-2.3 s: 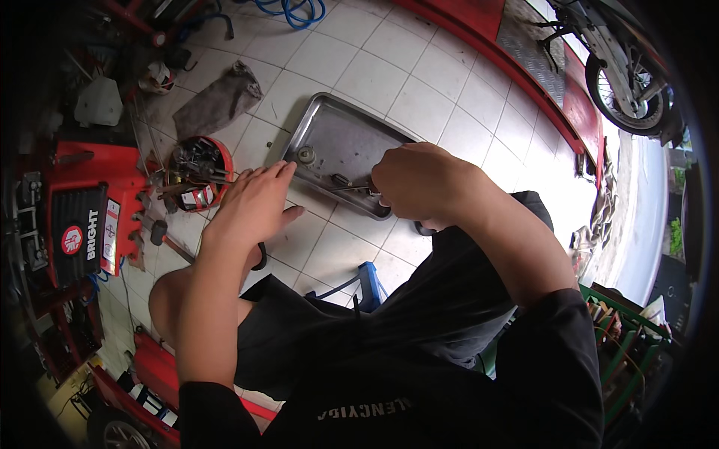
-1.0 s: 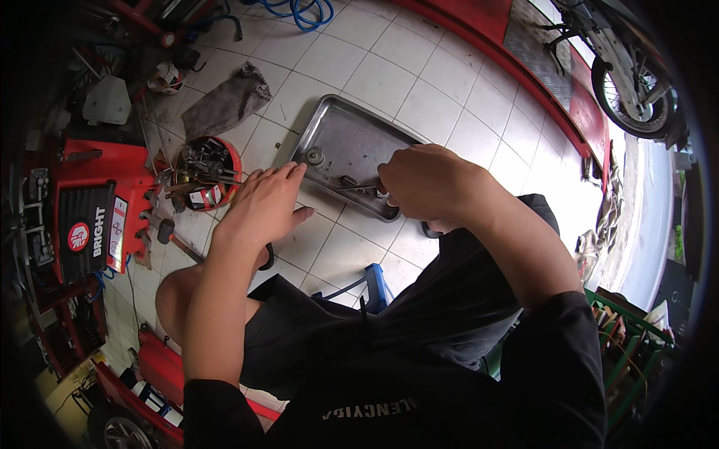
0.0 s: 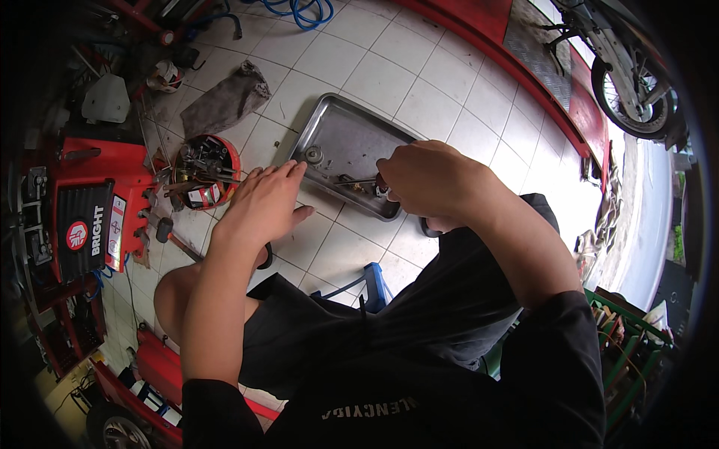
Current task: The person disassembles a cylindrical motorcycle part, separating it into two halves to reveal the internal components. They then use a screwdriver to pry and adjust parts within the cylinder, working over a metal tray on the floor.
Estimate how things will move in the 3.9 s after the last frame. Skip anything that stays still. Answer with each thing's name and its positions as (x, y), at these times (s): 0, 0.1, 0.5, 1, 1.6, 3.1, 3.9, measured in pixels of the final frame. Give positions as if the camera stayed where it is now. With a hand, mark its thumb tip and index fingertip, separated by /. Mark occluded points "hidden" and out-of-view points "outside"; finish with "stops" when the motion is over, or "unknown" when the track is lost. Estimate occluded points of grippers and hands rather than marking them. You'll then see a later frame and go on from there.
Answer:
right hand: (415, 193)/(412, 196) (415, 193)/(411, 196) (412, 191)/(410, 194) (413, 189)/(410, 193) (415, 192)/(411, 193) (416, 190)/(412, 191) (392, 188)/(392, 181)

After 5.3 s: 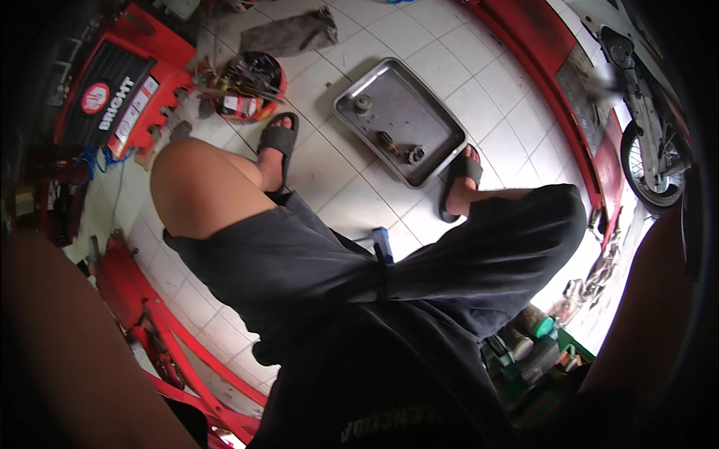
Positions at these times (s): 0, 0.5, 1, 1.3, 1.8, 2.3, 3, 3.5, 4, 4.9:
red-handled screwdriver: hidden hidden (487, 86) (430, 130) (414, 130) (423, 128) (420, 121) stops
dark cylindrical motor housing: (362, 106) (362, 106) (362, 106) (362, 106) (354, 100) (359, 106) (285, 32) (325, 47) (334, 50) (278, 17)
motor armature with shaft: (388, 143) (388, 143) (388, 143) (388, 143) (388, 143) (388, 143) (403, 15) (353, 32) (359, 43) (276, 24)

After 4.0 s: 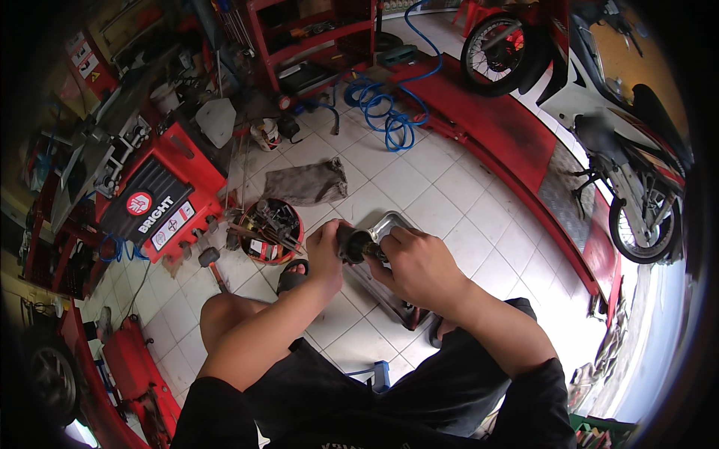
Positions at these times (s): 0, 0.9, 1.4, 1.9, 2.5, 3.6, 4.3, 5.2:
dark cylindrical motor housing: (347, 242) (304, 214) (296, 194) (294, 193) (354, 204) (349, 232) (346, 235) (351, 216)
motor armature with shaft: (364, 245) (304, 209) (294, 189) (292, 188) (355, 198) hidden hidden hidden
gray metal motor end cap: (412, 299) (412, 299) (412, 299) (406, 298) (402, 185) (365, 222) (359, 228) (363, 219)
left hand: (335, 220)/(349, 227) (301, 205)/(323, 210) (291, 186)/(314, 188) (289, 187)/(310, 189) (334, 193)/(357, 192) (348, 206)/(381, 204) (345, 205)/(373, 205) (323, 194)/(341, 200)
right hand: (370, 263)/(392, 253) (421, 271)/(429, 270) (401, 294)/(403, 290) (400, 305)/(407, 289) (402, 223)/(411, 157) (368, 260)/(372, 201) (367, 263)/(364, 198) (377, 252)/(373, 204)

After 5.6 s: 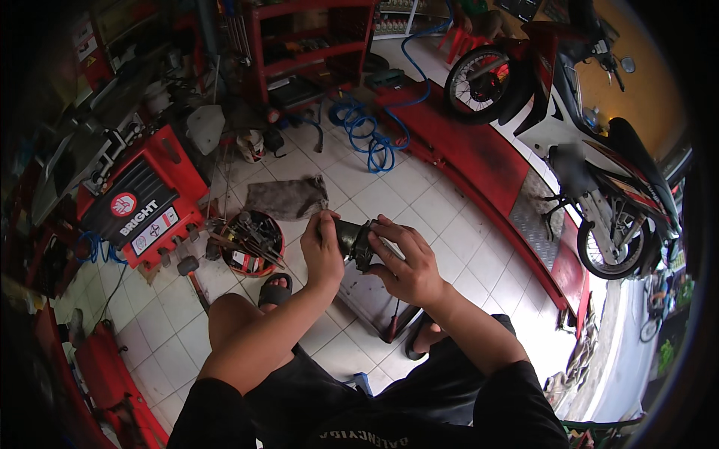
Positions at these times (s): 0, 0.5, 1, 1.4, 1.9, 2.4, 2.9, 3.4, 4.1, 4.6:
dark cylindrical motor housing: (347, 237) (362, 236) (370, 238) (373, 239) (362, 240) (364, 238) (360, 241) (360, 244) (366, 230) (366, 241)
gray metal motor end cap: (365, 246) (375, 237) (369, 237) (388, 236) (383, 243) (388, 245) (385, 248) (377, 255) (391, 228) (390, 242)
left hand: (325, 214)/(337, 220) (337, 217)/(342, 220) (352, 218)/(367, 230) (354, 217)/(364, 227) (345, 216)/(356, 224) (348, 216)/(354, 214) (344, 217)/(351, 220) (342, 218)/(350, 224) (352, 213)/(363, 222) (349, 210)/(358, 239)
right hand: (371, 268)/(373, 231) (369, 262)/(372, 228) (374, 260)/(374, 220) (383, 262)/(389, 226) (379, 271)/(393, 235) (378, 263)/(389, 244) (373, 274)/(392, 240) (372, 274)/(390, 245) (388, 233)/(395, 230) (384, 267)/(399, 230)

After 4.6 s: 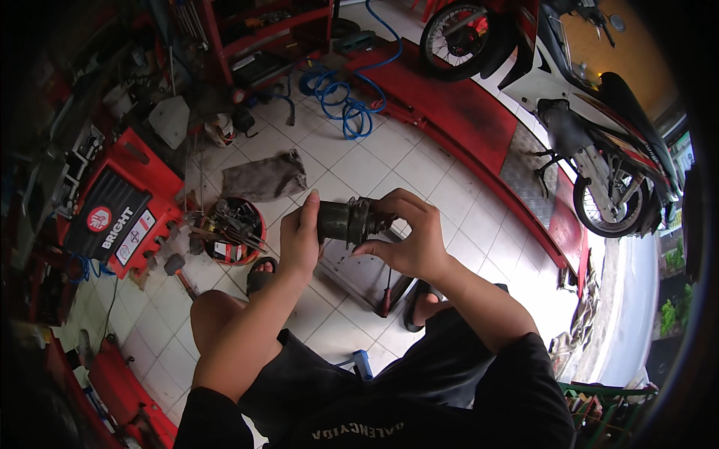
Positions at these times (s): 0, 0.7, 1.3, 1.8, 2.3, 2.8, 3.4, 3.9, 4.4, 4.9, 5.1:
dark cylindrical motor housing: (336, 221) (336, 217) (339, 216) (343, 214) (340, 221) (318, 211) (324, 219) stops
motor armature with shaft: hidden hidden hidden hidden hidden (345, 210) (354, 222) stops
gray metal motor end cap: (363, 221) (367, 219) (370, 218) (377, 212) (372, 222) (386, 219) (375, 229) (371, 226) (375, 220) (373, 228) (370, 226)
left hand: (312, 190)/(328, 220) (313, 191)/(322, 221) (316, 187)/(331, 219) (315, 186)/(334, 217) (307, 196)/(317, 225) (290, 186)/(313, 210) (293, 188)/(314, 220) (285, 192)/(316, 211) (282, 193)/(315, 206) stops
right hand: (358, 250)/(371, 206) (358, 247)/(371, 209) (371, 245)/(377, 197) (370, 239)/(387, 203) (363, 250)/(377, 212) (383, 243)/(388, 193) (375, 253)/(377, 201) (365, 260)/(374, 206) (368, 252)/(375, 207) (367, 259)/(372, 201) (366, 263)/(375, 206)

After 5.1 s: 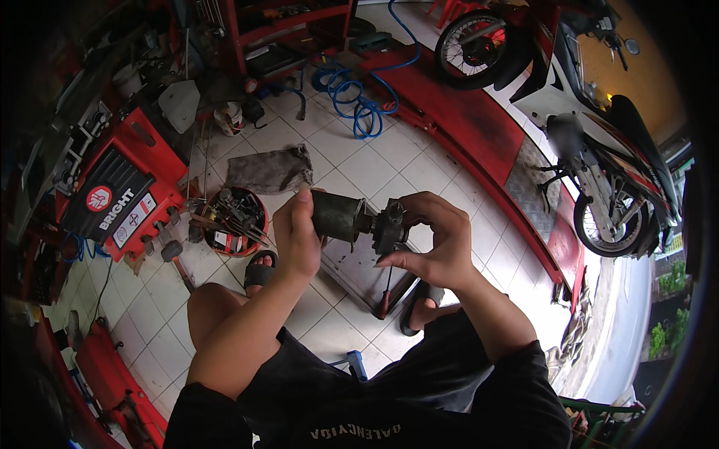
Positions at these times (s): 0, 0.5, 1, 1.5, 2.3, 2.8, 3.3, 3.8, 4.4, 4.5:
dark cylindrical motor housing: (335, 216) (334, 214) (342, 213) (343, 216) (352, 224) (352, 230) stops
gray metal motor end cap: (389, 227) (390, 228) (405, 218) (396, 225) (389, 234) (384, 238) (373, 238) (378, 242) (379, 231) (380, 235)
left hand: (299, 187)/(327, 198) (296, 187)/(327, 198) (304, 186)/(329, 204) (313, 196)/(327, 197) (318, 202)/(335, 211) (322, 209)/(337, 214) (315, 204)/(338, 224) (333, 202)/(346, 235) (314, 206)/(332, 226) (312, 203)/(333, 225)
right hand: (381, 263)/(395, 207) (385, 256)/(395, 200) (398, 258)/(397, 189) (392, 256)/(393, 200) (383, 253)/(394, 203) (376, 266)/(391, 211) (377, 260)/(382, 211) (398, 248)/(383, 222) (377, 240)/(384, 230) (382, 242)/(388, 235)

